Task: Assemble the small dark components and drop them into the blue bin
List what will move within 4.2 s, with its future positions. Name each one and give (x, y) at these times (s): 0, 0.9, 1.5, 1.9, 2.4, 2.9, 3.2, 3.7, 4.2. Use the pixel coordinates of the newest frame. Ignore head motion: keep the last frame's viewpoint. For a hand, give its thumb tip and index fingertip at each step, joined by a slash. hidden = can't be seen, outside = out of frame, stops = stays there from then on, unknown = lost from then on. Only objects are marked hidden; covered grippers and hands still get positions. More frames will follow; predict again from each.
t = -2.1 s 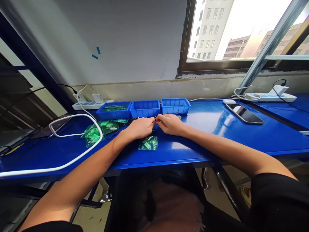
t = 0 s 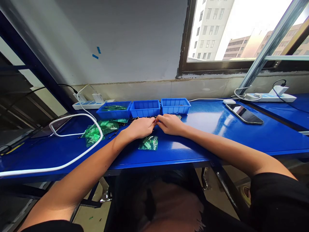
small dark component: (155, 120) (156, 120) (156, 120) (155, 120) (155, 120) (155, 120) (156, 120) (156, 118) (179, 100)
right hand: (157, 123)/(157, 123) (156, 122)/(158, 124) (157, 124)/(156, 122) (157, 123)/(156, 122) (157, 122)/(157, 122) (158, 123)/(157, 122) (158, 123)/(155, 121) (159, 118)/(157, 118) (181, 100)/(179, 102)

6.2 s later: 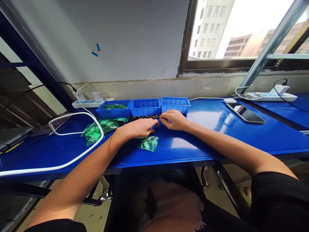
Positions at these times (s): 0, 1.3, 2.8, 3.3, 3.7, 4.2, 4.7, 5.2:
left hand: (153, 130)/(157, 128) (159, 122)/(160, 124) (157, 130)/(156, 124) (157, 130)/(155, 124) (158, 128)/(155, 126) (156, 126)/(154, 128) stops

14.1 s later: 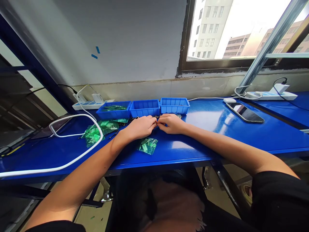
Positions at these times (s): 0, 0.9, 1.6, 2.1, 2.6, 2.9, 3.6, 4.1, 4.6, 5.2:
right hand: (158, 125)/(159, 129) (159, 125)/(161, 129) (159, 126)/(162, 130) (159, 126)/(163, 130) (159, 126)/(164, 131) (159, 125)/(162, 130) (158, 124)/(161, 129) (157, 122)/(156, 123) (157, 120)/(157, 122) (159, 123)/(160, 125)

